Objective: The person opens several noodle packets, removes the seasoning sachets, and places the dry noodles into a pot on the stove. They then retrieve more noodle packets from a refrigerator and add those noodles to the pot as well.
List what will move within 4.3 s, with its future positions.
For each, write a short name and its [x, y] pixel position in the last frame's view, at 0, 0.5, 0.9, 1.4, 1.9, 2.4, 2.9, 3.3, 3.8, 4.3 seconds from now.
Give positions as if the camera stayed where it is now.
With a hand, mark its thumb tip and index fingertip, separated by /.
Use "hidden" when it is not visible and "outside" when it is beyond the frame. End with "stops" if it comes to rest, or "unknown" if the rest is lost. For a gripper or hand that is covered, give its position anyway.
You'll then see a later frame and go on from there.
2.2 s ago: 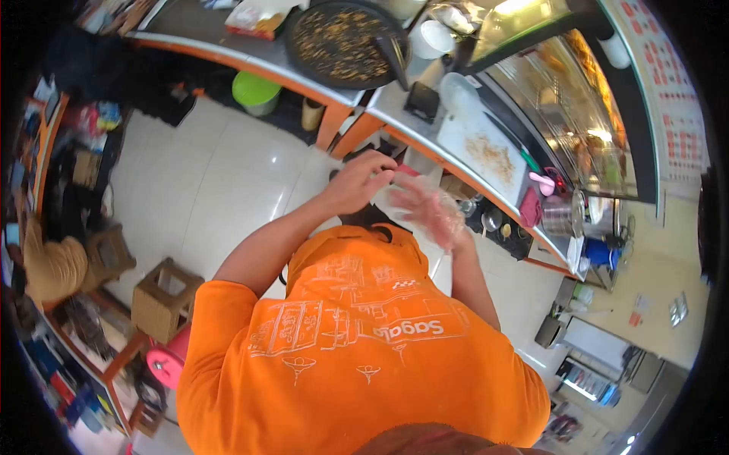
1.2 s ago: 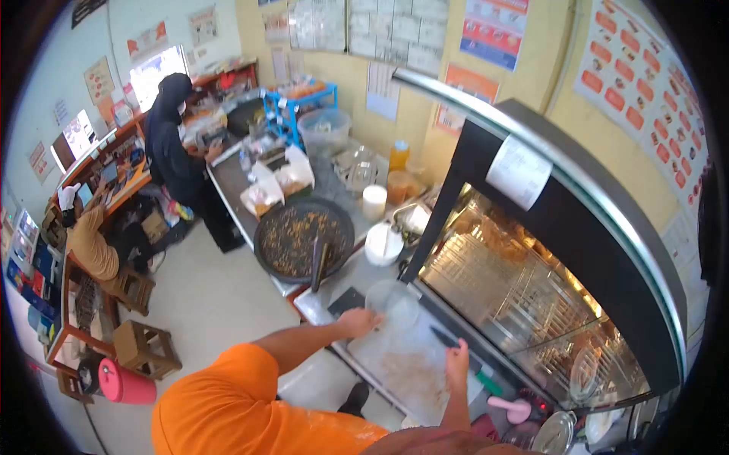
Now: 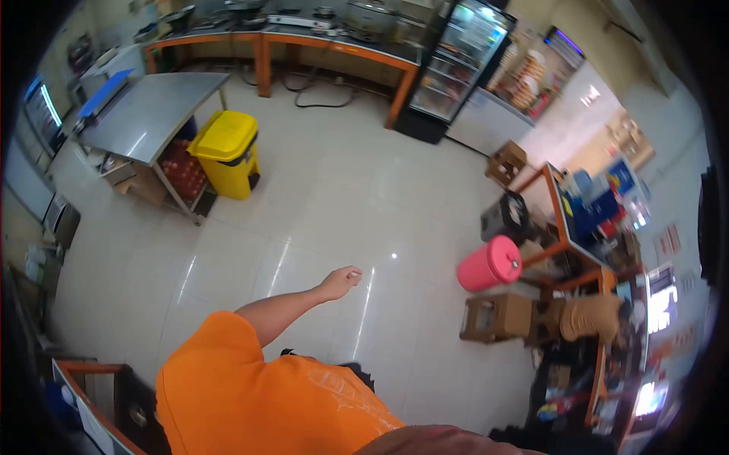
instant noodle packet: hidden hidden [315, 29] [315, 29] [315, 29] [314, 28] [296, 24] [275, 26] [276, 26] [286, 30]
left hand: [358, 278]/[358, 275] [262, 279]/[257, 283] [276, 214]/[273, 218] [266, 102]/[265, 104] [254, 80]/[254, 81] [262, 25]/[263, 24] [255, 20]/[256, 20] [223, 27]/[222, 30] [223, 33]/[224, 37] [222, 34]/[224, 36]
right hand: [388, 398]/[395, 389] [437, 265]/[437, 255] [392, 145]/[392, 143] [359, 142]/[360, 145] [322, 38]/[321, 38] [313, 28]/[319, 24] [295, 24]/[299, 21] [272, 26]/[278, 23] [272, 27]/[280, 24] [281, 29]/[290, 27]

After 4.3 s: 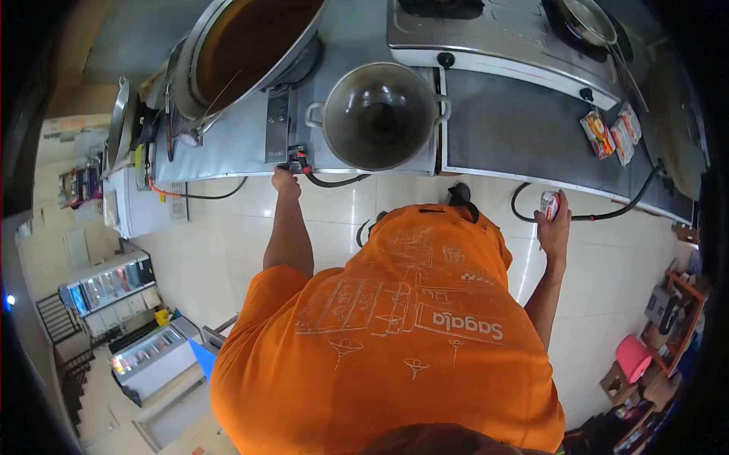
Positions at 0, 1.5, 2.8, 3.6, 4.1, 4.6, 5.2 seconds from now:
instant noodle packet: [549, 206] [562, 186] [313, 256] [181, 301] [142, 288] [126, 267] [114, 252]
left hand: [277, 167]/[288, 167] [356, 166]/[362, 179] [317, 276]/[302, 257] [175, 298]/[173, 296] [142, 287]/[139, 289] [121, 268]/[123, 268] [111, 252]/[112, 251]
right hand: [540, 214]/[562, 191] [573, 186]/[567, 169] [311, 249]/[319, 253] [169, 298]/[170, 296] [135, 288]/[136, 287] [61, 243]/[54, 245] [88, 245]/[87, 244]

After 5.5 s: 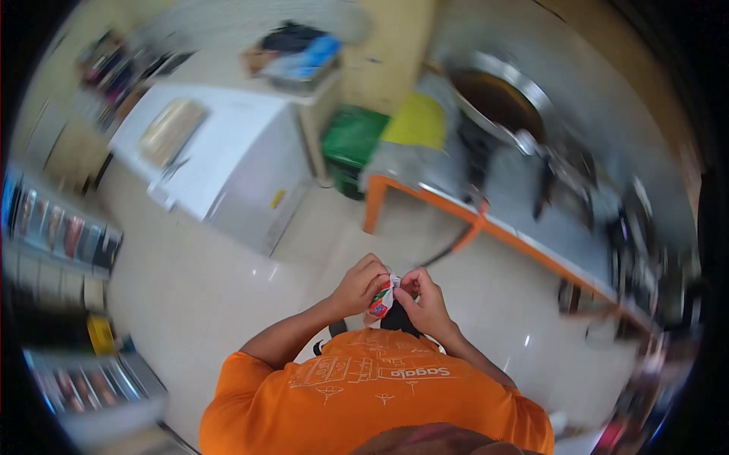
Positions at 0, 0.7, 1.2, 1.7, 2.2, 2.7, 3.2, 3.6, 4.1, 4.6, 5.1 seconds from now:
instant noodle packet: [384, 298] [556, 400] [589, 384] [615, 385] [632, 387] [649, 364] [655, 349] [658, 339] [662, 322] [655, 319] [658, 314]
left hand: [390, 281]/[386, 279] [573, 405]/[576, 399] [603, 383]/[606, 381] [628, 378]/[630, 377] [642, 381]/[644, 380] [656, 360]/[657, 359] [663, 343]/[663, 343] [665, 331]/[664, 332] [669, 314]/[666, 316] [661, 311]/[657, 315] [663, 307]/[659, 310]
right hand: [396, 294]/[402, 281] [575, 401]/[572, 405] [601, 388]/[602, 392] [627, 386]/[627, 389] [642, 389]/[639, 391] [655, 367]/[656, 365] [661, 352]/[662, 351] [666, 337]/[667, 335] [668, 322]/[669, 318] [661, 318]/[659, 317] [665, 314]/[664, 310]

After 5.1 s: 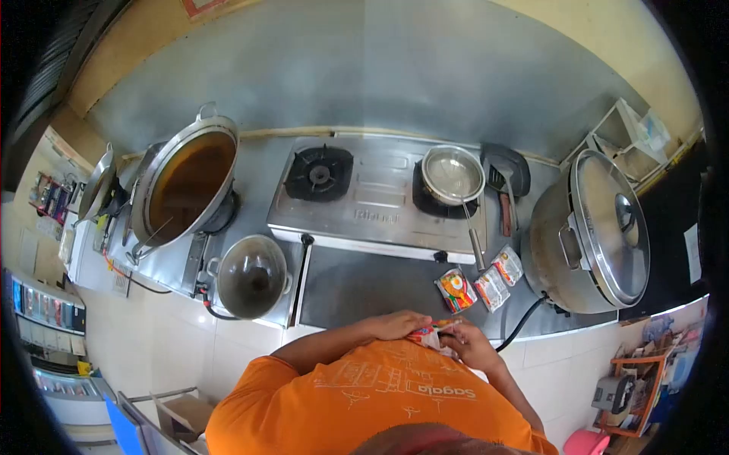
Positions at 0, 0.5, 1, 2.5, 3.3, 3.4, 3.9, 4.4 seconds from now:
instant noodle packet: [431, 337] [422, 335] [407, 337] [358, 293] stops
instant noodle packet: [456, 290] [456, 290] [456, 290] [465, 310] [456, 305] [449, 308] [369, 352] [344, 391]
dark sauce and oil sachet: [448, 325] [415, 288] stops
left hand: [428, 320]/[433, 325] [405, 334]/[418, 326] [398, 338]/[412, 319] [438, 309]/[438, 291] [454, 319]/[464, 297] [445, 322]/[455, 301] [373, 367]/[376, 346] [341, 399]/[339, 390]
right hand: [444, 344]/[438, 332] [449, 300]/[449, 291] [405, 346]/[411, 335] [477, 320]/[468, 303] [460, 312]/[464, 304] [450, 315]/[453, 309] [374, 348]/[377, 348] [339, 398]/[338, 397]

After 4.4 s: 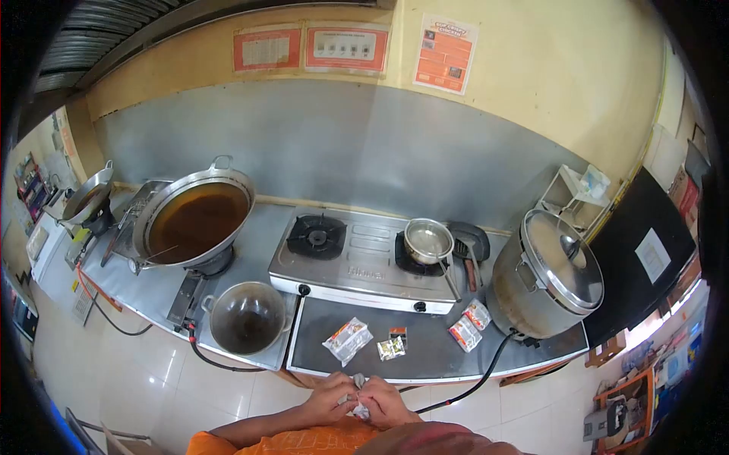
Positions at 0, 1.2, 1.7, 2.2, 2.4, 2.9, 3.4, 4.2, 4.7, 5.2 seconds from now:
instant noodle packet: [359, 398] [391, 374] [355, 378] [344, 386] [346, 380] [375, 365] [394, 361] [377, 382] [376, 386] [384, 390]
left hand: [357, 405]/[356, 395] [384, 369]/[383, 368] [342, 373]/[345, 371] [333, 386]/[332, 381] [338, 383]/[335, 380] [361, 365]/[359, 361] [382, 376]/[374, 343] [380, 404]/[381, 362] [382, 412]/[378, 366] [387, 421]/[393, 377]
right hand: [358, 399]/[357, 398] [401, 360]/[401, 347] [383, 370]/[386, 357] [369, 385]/[374, 376] [363, 392]/[365, 380] [387, 383]/[390, 376] [402, 374]/[406, 368] [376, 404]/[386, 384] [380, 407]/[391, 394] [385, 409]/[395, 394]

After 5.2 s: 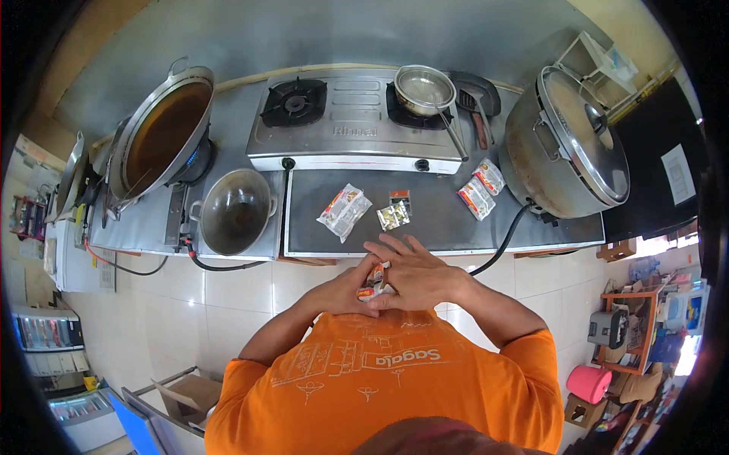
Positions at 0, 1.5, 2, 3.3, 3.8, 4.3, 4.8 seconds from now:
instant noodle packet: [374, 281] [332, 268] [345, 286] [327, 221] [321, 216] [345, 202] [339, 208]
instant noodle packet: [476, 199] [476, 199] [476, 199] [476, 199] [476, 199] [471, 191] [433, 190]
left hand: [382, 318]/[388, 260] [329, 296]/[339, 242] [353, 309]/[358, 265] [325, 231]/[325, 220] [315, 231]/[300, 216] [363, 206]/[355, 187] [418, 188]/[413, 200]
right hand: [375, 307]/[391, 283] [356, 288]/[355, 266] [345, 310]/[359, 286] [427, 211]/[428, 210] [469, 211]/[479, 197] [468, 206]/[484, 186] [432, 210]/[451, 177]

